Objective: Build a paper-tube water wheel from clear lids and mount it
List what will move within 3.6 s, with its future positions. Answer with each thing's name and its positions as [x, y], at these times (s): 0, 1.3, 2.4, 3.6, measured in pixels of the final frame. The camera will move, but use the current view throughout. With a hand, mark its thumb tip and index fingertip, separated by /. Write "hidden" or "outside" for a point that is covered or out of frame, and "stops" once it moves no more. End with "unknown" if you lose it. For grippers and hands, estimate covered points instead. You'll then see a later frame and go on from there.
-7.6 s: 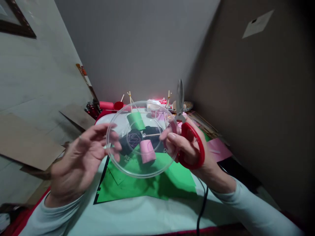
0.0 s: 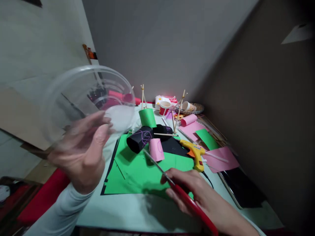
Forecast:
clear round plastic lid: [90, 108] [125, 127] [172, 143] [183, 131]
red-handled scissors: [175, 186] [165, 168] [190, 177] [190, 177]
left hand: [110, 129]/[109, 115] [125, 134]/[121, 124] [174, 155]/[170, 147] [120, 131]/[122, 128]
right hand: [165, 187]/[167, 190] [169, 163]/[168, 166] [182, 144]/[176, 145] [188, 143]/[180, 135]

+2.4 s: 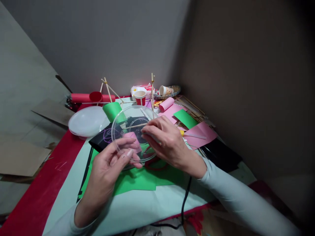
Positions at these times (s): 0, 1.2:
clear round plastic lid: [135, 134] [151, 118]
left hand: [135, 147]/[134, 139] [87, 136]/[88, 133]
right hand: [145, 133]/[142, 136] [158, 129]/[149, 123]

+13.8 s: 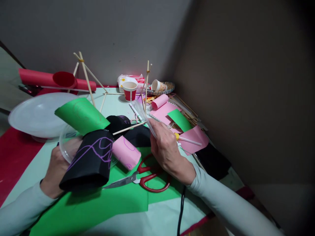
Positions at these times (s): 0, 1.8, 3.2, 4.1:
clear round plastic lid: [144, 118] [125, 115] [148, 54] [149, 52]
paper-tube wheel on a wooden skewer: [102, 139] [94, 114] [109, 45] [104, 17]
clear round plastic lid: [70, 141] [75, 92] [77, 6] outside
left hand: [91, 144]/[89, 150] [78, 115]/[88, 112] [45, 76]/[37, 50] [30, 58]/[79, 61]
right hand: [156, 133]/[143, 120] [149, 113]/[148, 127] [171, 58]/[160, 84] [177, 43]/[162, 85]

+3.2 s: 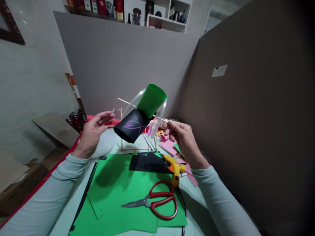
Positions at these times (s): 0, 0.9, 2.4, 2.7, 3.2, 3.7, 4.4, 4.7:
clear round plastic lid: [158, 117] [159, 119] [156, 126] [153, 130] [144, 133] stops
paper-tube wheel on a wooden skewer: [142, 114] [143, 110] [141, 126] [137, 132] [130, 132] [126, 133] [124, 133] [123, 134]
clear round plastic lid: [134, 105] [132, 108] [127, 123] [123, 129] [119, 123] [112, 127] [112, 123] [112, 124]
left hand: [112, 124]/[111, 114] [119, 123]/[128, 119] [115, 125]/[120, 119] [120, 128]/[124, 128] [122, 131]/[116, 128] [112, 133]/[108, 132] [113, 132]/[107, 129] [115, 132]/[108, 129]
right hand: [168, 120]/[165, 128] [169, 118]/[165, 130] [164, 124]/[163, 137] [160, 127]/[161, 141] [156, 129]/[157, 144] stops

